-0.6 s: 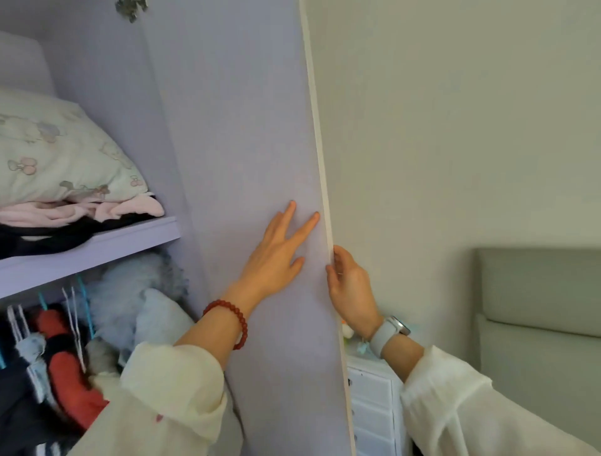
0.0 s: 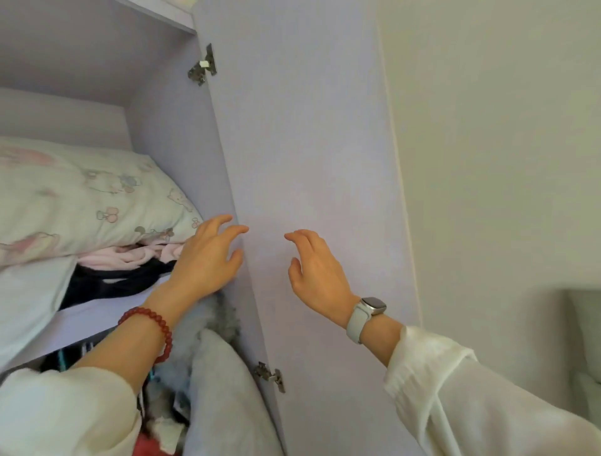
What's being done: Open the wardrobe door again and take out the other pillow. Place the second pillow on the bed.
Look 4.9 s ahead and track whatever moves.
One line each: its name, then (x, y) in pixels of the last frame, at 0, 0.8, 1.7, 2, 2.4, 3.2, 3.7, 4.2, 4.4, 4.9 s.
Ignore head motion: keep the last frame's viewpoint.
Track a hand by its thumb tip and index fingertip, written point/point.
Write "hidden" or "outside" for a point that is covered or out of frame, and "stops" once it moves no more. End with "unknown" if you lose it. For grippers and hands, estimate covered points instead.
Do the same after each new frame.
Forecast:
cartoon-print pillow: (75, 197) outside outside (149, 351) outside outside outside outside outside outside
left hand: (238, 249)/(244, 225) outside outside outside/(24, 175) (310, 448)/(326, 429) outside outside outside outside outside
right hand: (297, 257)/(289, 231) (57, 223)/(35, 187) (131, 94)/(110, 75) (248, 209)/(224, 192) (462, 448)/(435, 418) outside outside outside outside unknown

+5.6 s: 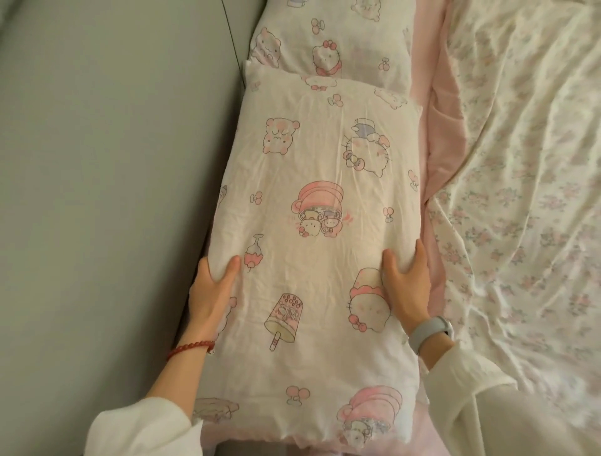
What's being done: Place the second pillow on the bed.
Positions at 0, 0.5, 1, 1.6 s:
cartoon-print pillow: (315, 254) (309, 271) (308, 267) (310, 266)
left hand: (236, 256)/(227, 258) (242, 269)/(216, 249) (232, 273)/(211, 255) (217, 286)/(199, 281)
right hand: (387, 249)/(409, 244) (372, 271)/(400, 252) (351, 286)/(389, 256) (365, 292)/(394, 271)

